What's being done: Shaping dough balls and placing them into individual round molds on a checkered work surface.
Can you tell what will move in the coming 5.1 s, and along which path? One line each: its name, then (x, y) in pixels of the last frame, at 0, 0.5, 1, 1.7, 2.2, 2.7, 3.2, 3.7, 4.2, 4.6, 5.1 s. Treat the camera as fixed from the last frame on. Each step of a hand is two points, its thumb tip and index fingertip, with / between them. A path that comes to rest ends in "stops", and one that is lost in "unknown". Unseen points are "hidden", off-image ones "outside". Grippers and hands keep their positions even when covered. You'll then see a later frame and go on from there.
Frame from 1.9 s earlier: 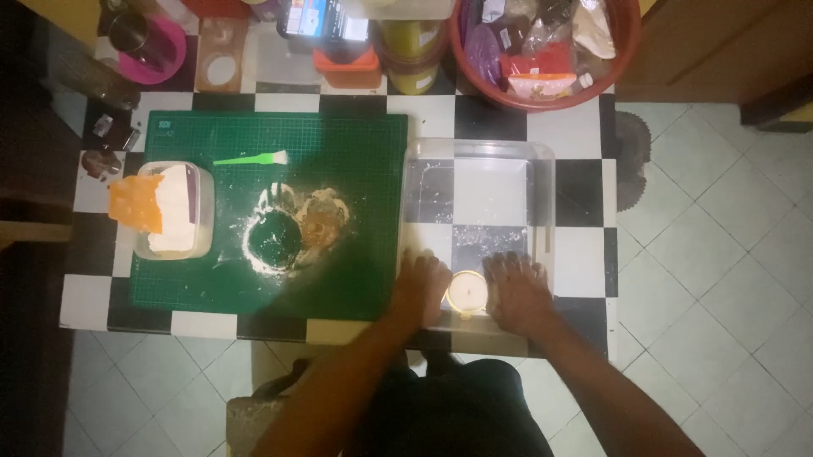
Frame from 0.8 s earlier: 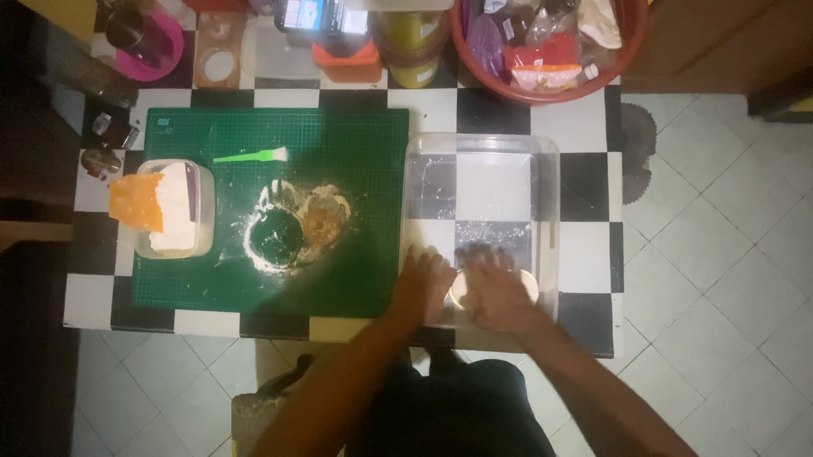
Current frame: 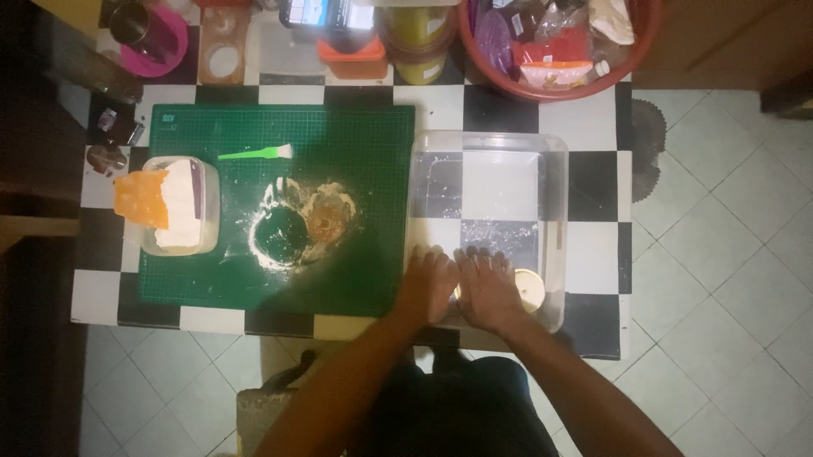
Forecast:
left hand: (452, 280)/(443, 270) (444, 281)/(443, 273) (446, 288)/(449, 275) (445, 279)/(444, 272) (451, 278)/(448, 273) (448, 289)/(446, 271) (409, 298)/(399, 279) (291, 313)/(279, 291) (128, 276)/(125, 266) (134, 212)/(135, 206) (125, 202)/(128, 194)
right hand: (450, 302)/(459, 262) (458, 307)/(463, 259) (503, 304)/(498, 254) (453, 301)/(460, 259) (454, 300)/(462, 258) (471, 301)/(478, 250) (527, 246)/(523, 245) (466, 231)/(462, 225) (248, 231)/(257, 224) (160, 187)/(188, 185) (153, 178)/(169, 166)

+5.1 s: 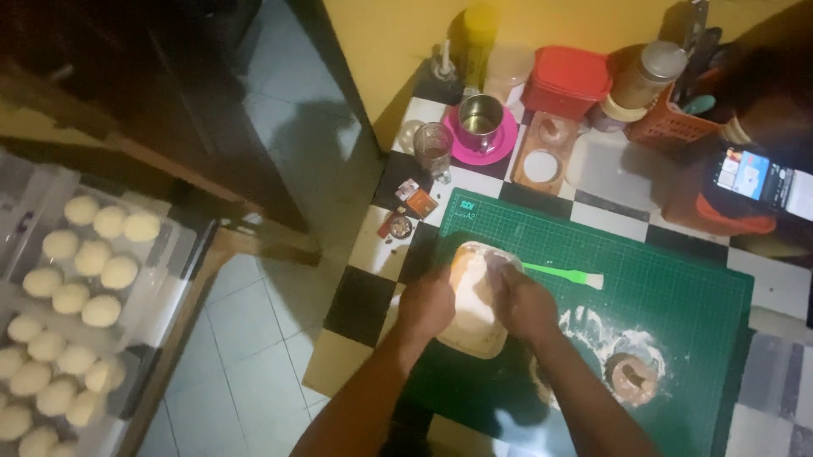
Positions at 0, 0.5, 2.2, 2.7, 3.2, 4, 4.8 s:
pale dough ball: (102, 310) (102, 310) (36, 334) (103, 320) (227, 264) (467, 302) (461, 310)
left hand: (448, 299)/(447, 287) (446, 302)/(434, 277) (257, 454)/(250, 441) unknown
right hand: (492, 285)/(494, 270) (510, 317)/(534, 303) (28, 353)/(26, 335) (111, 333)/(105, 304) (230, 285)/(245, 251) (464, 321)/(475, 281) (465, 316)/(471, 293)

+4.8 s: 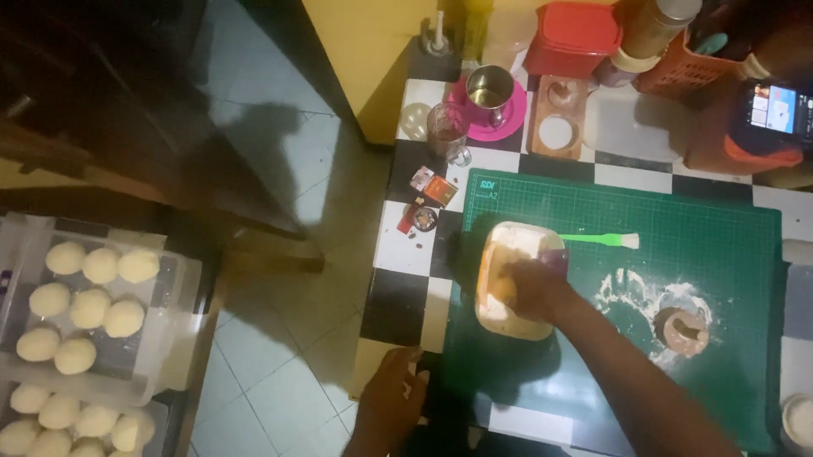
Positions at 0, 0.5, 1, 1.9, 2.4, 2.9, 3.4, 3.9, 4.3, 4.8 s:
pale dough ball: (504, 288) (504, 287) (508, 284) (605, 333) (670, 366) (655, 394) (648, 403) stops
round wooden dough press with handle: (683, 331) (683, 331) (683, 331) (683, 331) (683, 331) (680, 332) (677, 332) (634, 352) (640, 365) (634, 354)
left hand: (429, 371)/(422, 351) (427, 367)/(425, 348) (442, 369)/(440, 350) (647, 344)/(659, 334) (632, 323)/(640, 311) (629, 342)/(633, 341) (637, 341)/(646, 335) (642, 341)/(652, 334) (642, 345)/(652, 337) (647, 347)/(657, 340)
right hand: (507, 293)/(506, 269) (518, 299)/(501, 269) (524, 304)/(505, 265) (625, 345)/(603, 315) (624, 357)/(625, 318) (642, 345)/(639, 336) (670, 330)/(684, 311) (628, 345)/(625, 349) (631, 358)/(623, 359) (625, 346)/(628, 353)

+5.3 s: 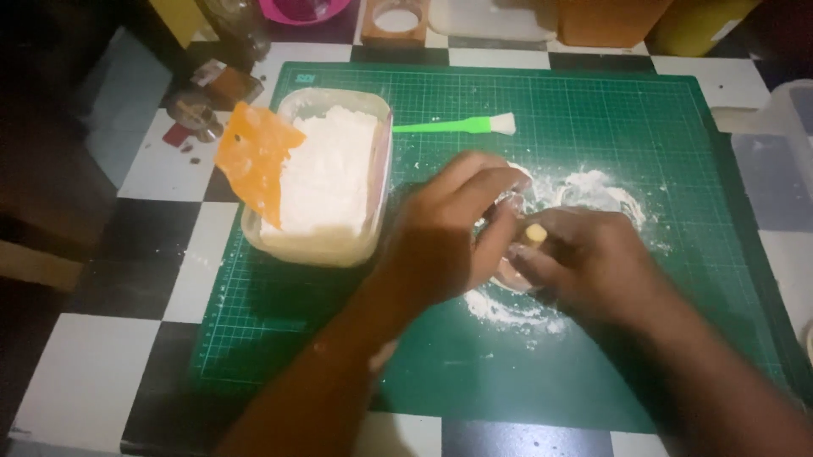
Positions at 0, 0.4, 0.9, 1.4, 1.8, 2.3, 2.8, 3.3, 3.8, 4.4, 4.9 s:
round wooden dough press with handle: (525, 258) (534, 262) (533, 253) (526, 260) (527, 256) (516, 259) (523, 263) (523, 244) (519, 263) (519, 266) (594, 180)
right hand: (524, 256)/(522, 254) (536, 249)/(528, 250) (542, 263)/(528, 235) (529, 259)/(529, 251) (537, 256)/(526, 243) (513, 260)/(514, 263) (524, 263)/(522, 259) (519, 247)/(513, 256) (518, 262)/(526, 263) (523, 262)/(520, 254) (605, 181)/(612, 188)

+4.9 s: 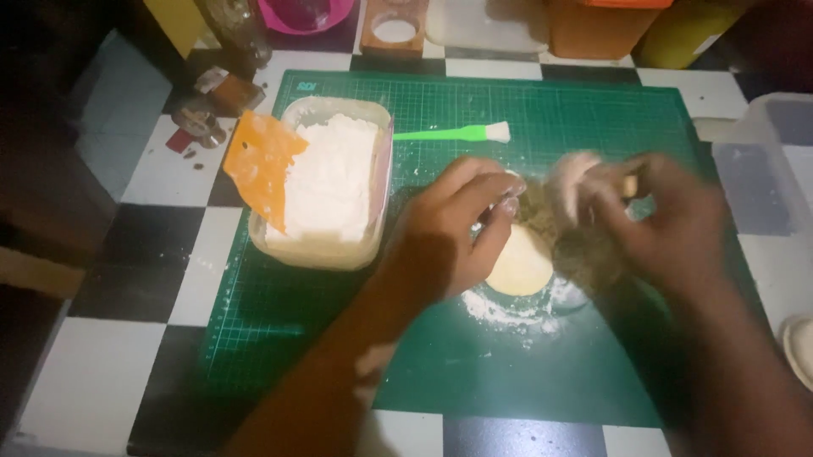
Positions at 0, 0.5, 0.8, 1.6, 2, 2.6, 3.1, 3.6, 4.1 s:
round wooden dough press with handle: (584, 188) (591, 158) (535, 241) (547, 228) (598, 205) stops
right hand: (594, 188)/(601, 194) (583, 178)/(586, 186) (547, 231)/(533, 227) (545, 224)/(528, 234) (599, 206)/(619, 170) (536, 269)/(522, 265) (519, 297)/(529, 289) (519, 287)/(520, 276) (510, 288)/(524, 282)

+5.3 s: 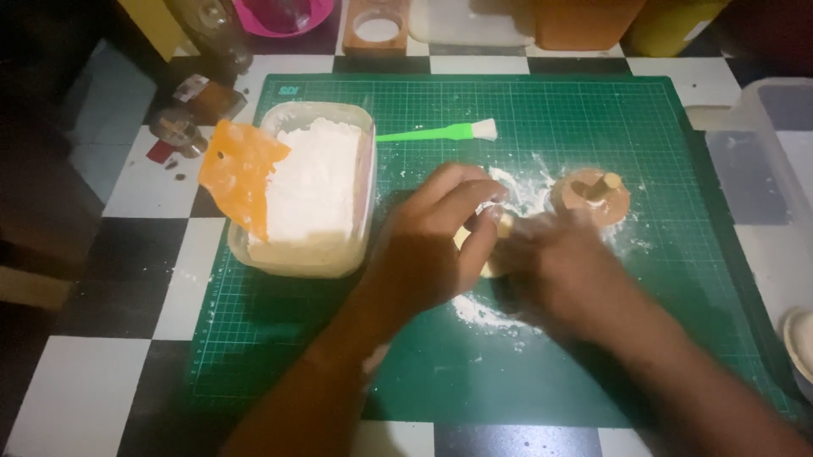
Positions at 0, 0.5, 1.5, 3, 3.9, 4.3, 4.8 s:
pale dough ball: (486, 246) (489, 274) (492, 246) (499, 285) (499, 254) (492, 269) (500, 250)
right hand: (504, 287)/(504, 275) (508, 288)/(509, 285) (505, 286)/(507, 276) (512, 269)/(506, 267) (507, 296)/(521, 278) (494, 299)/(516, 290) (505, 293)/(513, 283)

